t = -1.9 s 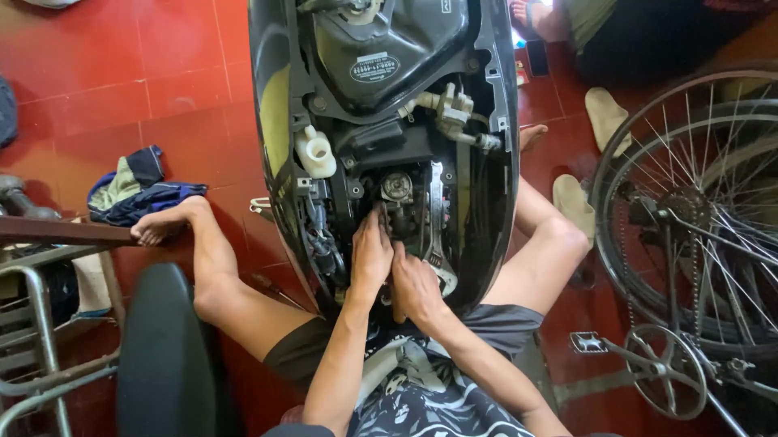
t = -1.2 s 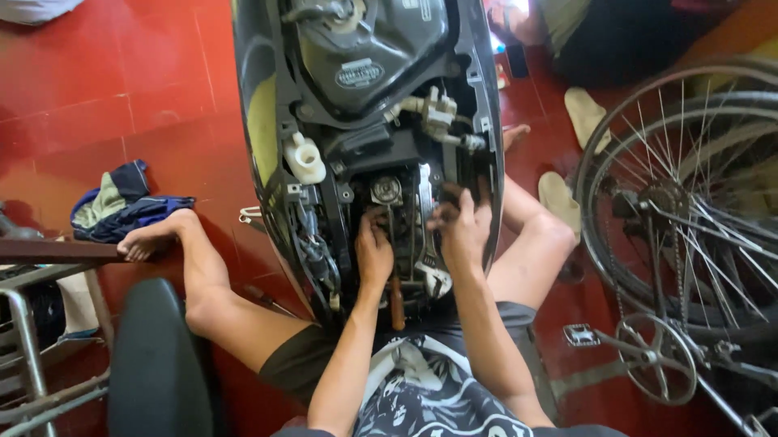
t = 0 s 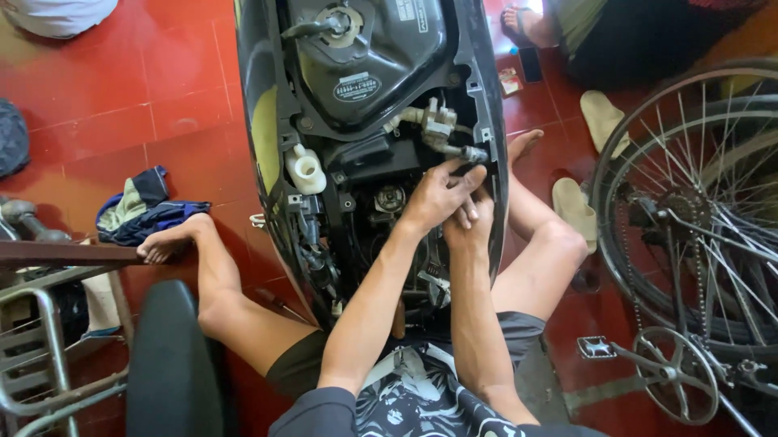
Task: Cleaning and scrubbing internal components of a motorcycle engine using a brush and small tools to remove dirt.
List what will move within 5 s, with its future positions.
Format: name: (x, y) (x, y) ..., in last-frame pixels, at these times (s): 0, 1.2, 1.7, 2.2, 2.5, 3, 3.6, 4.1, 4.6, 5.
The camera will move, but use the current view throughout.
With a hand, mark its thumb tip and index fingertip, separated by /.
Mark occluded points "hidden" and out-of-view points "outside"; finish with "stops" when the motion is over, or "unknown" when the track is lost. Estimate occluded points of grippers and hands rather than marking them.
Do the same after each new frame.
black hose with metal end fitting: (472, 154) (455, 170) (462, 172) (465, 177) (461, 179) (463, 167) (466, 165) (457, 161) stops
left hand: (478, 172)/(478, 164) (449, 172)/(451, 169) (452, 177)/(452, 164) (463, 187)/(460, 175) (456, 190)/(456, 172) (464, 175)/(467, 164) (470, 176)/(467, 168) (455, 149)/(459, 103) (440, 146)/(450, 128) (425, 160)/(417, 136)
right hand: (479, 176)/(476, 173) (463, 188)/(489, 168) (457, 191)/(494, 169) (445, 213)/(482, 182) (443, 216)/(476, 184) (463, 218)/(469, 197) (462, 230)/(452, 216) (438, 157)/(430, 160) (443, 139)/(434, 138) (447, 137)/(440, 141)

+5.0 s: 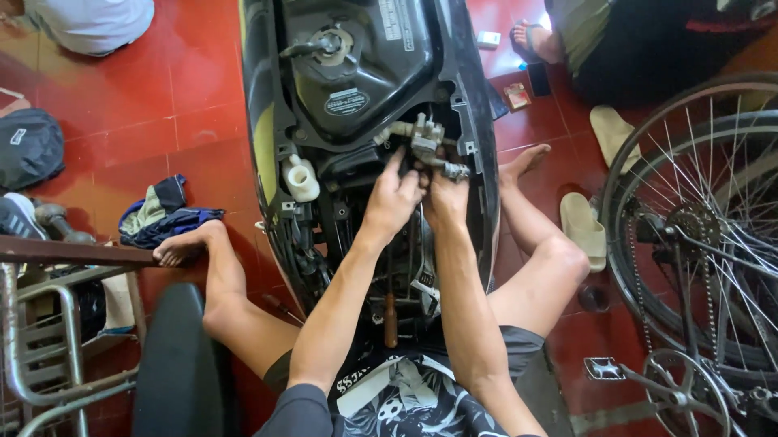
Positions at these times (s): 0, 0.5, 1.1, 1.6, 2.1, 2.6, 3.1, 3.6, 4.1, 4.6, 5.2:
small metal plug: hidden hidden hidden hidden hidden (478, 228) hidden hidden hidden (415, 239) (420, 255)
left hand: (413, 171)/(408, 149) (414, 162)/(421, 140) (413, 160)/(420, 141) (407, 163)/(416, 146) (416, 155)/(416, 146) (425, 136)/(434, 160) (414, 133)/(424, 156) (420, 217)/(430, 192) (416, 250)/(400, 212) (407, 274)/(400, 249) (405, 272)/(405, 256)
right hand: (438, 150)/(432, 154) (435, 154)/(432, 165) (435, 152)/(435, 161) (432, 162)/(425, 169) (433, 171)/(429, 181) (458, 212)/(452, 201) (427, 261)/(424, 253) (417, 244)/(430, 214) (416, 249)/(418, 237) (423, 237)/(424, 232) (429, 253)/(423, 249)

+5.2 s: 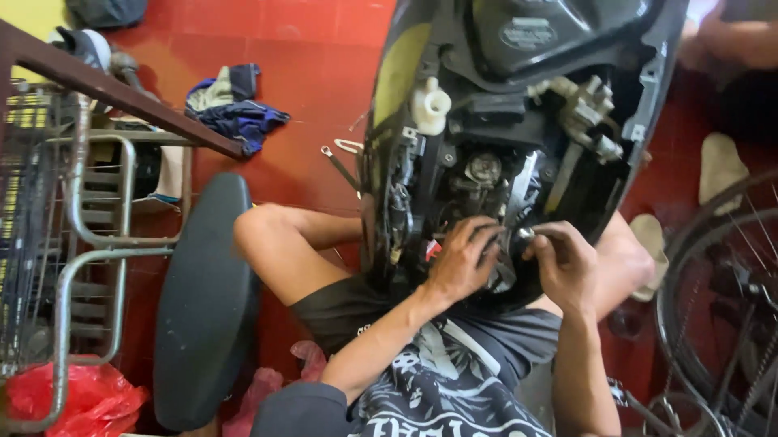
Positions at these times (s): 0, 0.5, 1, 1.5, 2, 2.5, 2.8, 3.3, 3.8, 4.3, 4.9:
small metal plug: (525, 234) (539, 249) (539, 254) (531, 254) (528, 257) (528, 258) (528, 257) (534, 244) (557, 234) (564, 233) (580, 204)
left hand: (496, 245)/(503, 229) (324, 214)/(346, 221) (254, 234)/(260, 229) (261, 223)/(269, 221) (237, 240)/(241, 238) (237, 279)/(243, 279) (298, 293)/(290, 298) (319, 295)/(315, 294) (330, 325)/(330, 322) (333, 320)/(333, 320) (303, 280)/(299, 286)
right hand: (536, 235)/(532, 230) (553, 241)/(544, 245) (552, 244)/(540, 249) (543, 246)/(533, 251) (540, 248)/(530, 253) (542, 249)/(530, 255) (541, 248)/(530, 254) (537, 251)/(541, 244) (570, 240)/(574, 237) (565, 237)/(555, 223) (580, 195)/(570, 197)

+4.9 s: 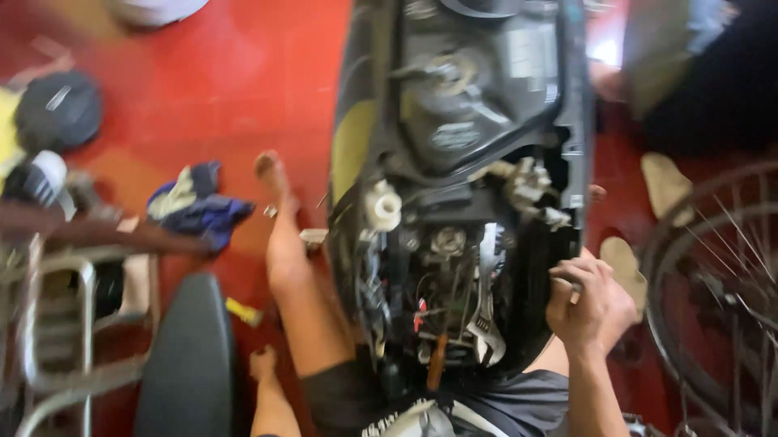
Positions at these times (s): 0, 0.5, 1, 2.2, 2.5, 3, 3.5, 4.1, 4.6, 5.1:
yellow-handled brush: (243, 312) (236, 278) hidden (371, 325) (535, 368) (639, 426) (668, 382) (672, 239) (695, 245) (656, 225)
small metal plug: (569, 285) (574, 257) (585, 301) (525, 296) hidden hidden hidden hidden hidden hidden
left hand: (268, 341)/(264, 346) (250, 311)/(229, 316) (246, 165)/(244, 156) (382, 302)/(317, 215) (504, 333)/(525, 313) (571, 387)/(564, 374) (599, 403)/(609, 307) (612, 262)/(566, 234) (608, 262)/(569, 243) (613, 274)/(571, 270)
right hand: (568, 276)/(557, 275) (573, 252)/(563, 253) (582, 293)/(576, 292) (518, 296)/(533, 284) (504, 344)/(516, 342) (534, 402)/(543, 386) (616, 357)/(605, 332) (657, 263)/(664, 280) (692, 297)/(687, 285) (636, 279)/(632, 252)

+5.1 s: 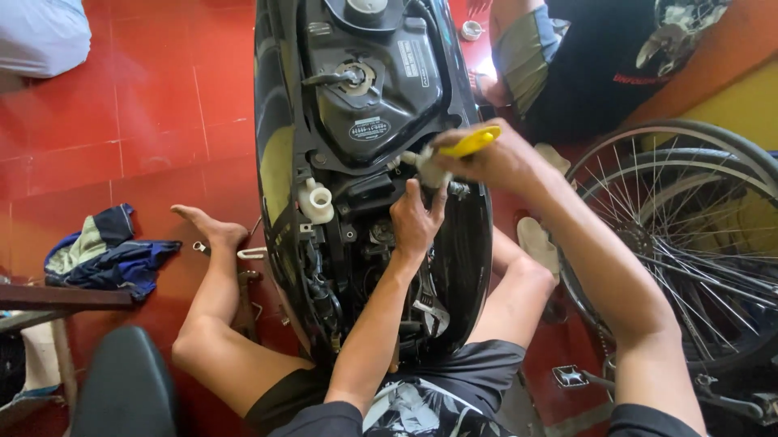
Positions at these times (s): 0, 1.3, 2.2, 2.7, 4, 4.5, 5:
yellow-handled brush: (462, 147) (412, 164) (498, 165) (519, 169) (492, 152) (501, 175) (484, 174)
left hand: (448, 184)/(426, 193) (446, 186)/(424, 189) (449, 181)/(424, 179) (445, 163)/(429, 198) (430, 181)/(432, 203) stops
right hand: (439, 168)/(431, 153) (419, 169)/(431, 160) (472, 156)/(459, 154) (487, 164)/(488, 146) (472, 150)/(471, 161) (479, 182)/(482, 172) (463, 170)/(460, 167)

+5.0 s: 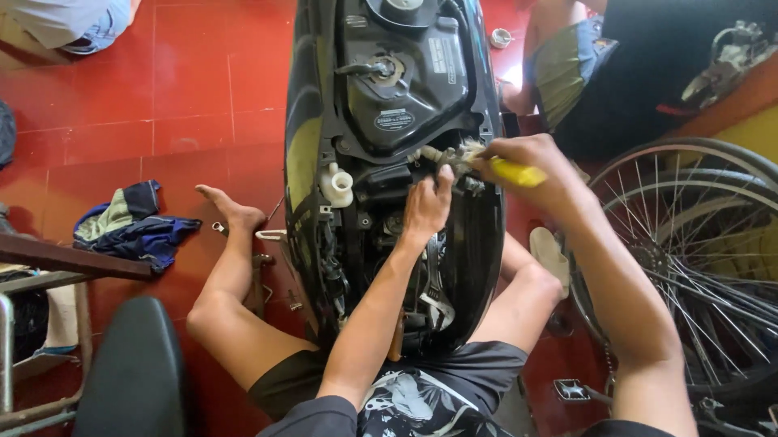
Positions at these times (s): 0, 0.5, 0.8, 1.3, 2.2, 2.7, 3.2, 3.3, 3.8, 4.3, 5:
yellow-handled brush: (503, 168) (503, 158) (510, 155) (489, 170) (492, 221) (473, 209) (487, 227) (507, 210) (480, 201) (496, 216) (476, 142)
right hand: (483, 162)/(481, 159) (477, 162)/(479, 158) (487, 151)/(492, 152) (480, 171)/(475, 160) (462, 233)/(470, 205) (465, 217)/(498, 179) (498, 178)/(498, 169) (498, 180)/(497, 169) (470, 184)/(477, 181) (480, 198)/(478, 192) (449, 144)/(451, 141)

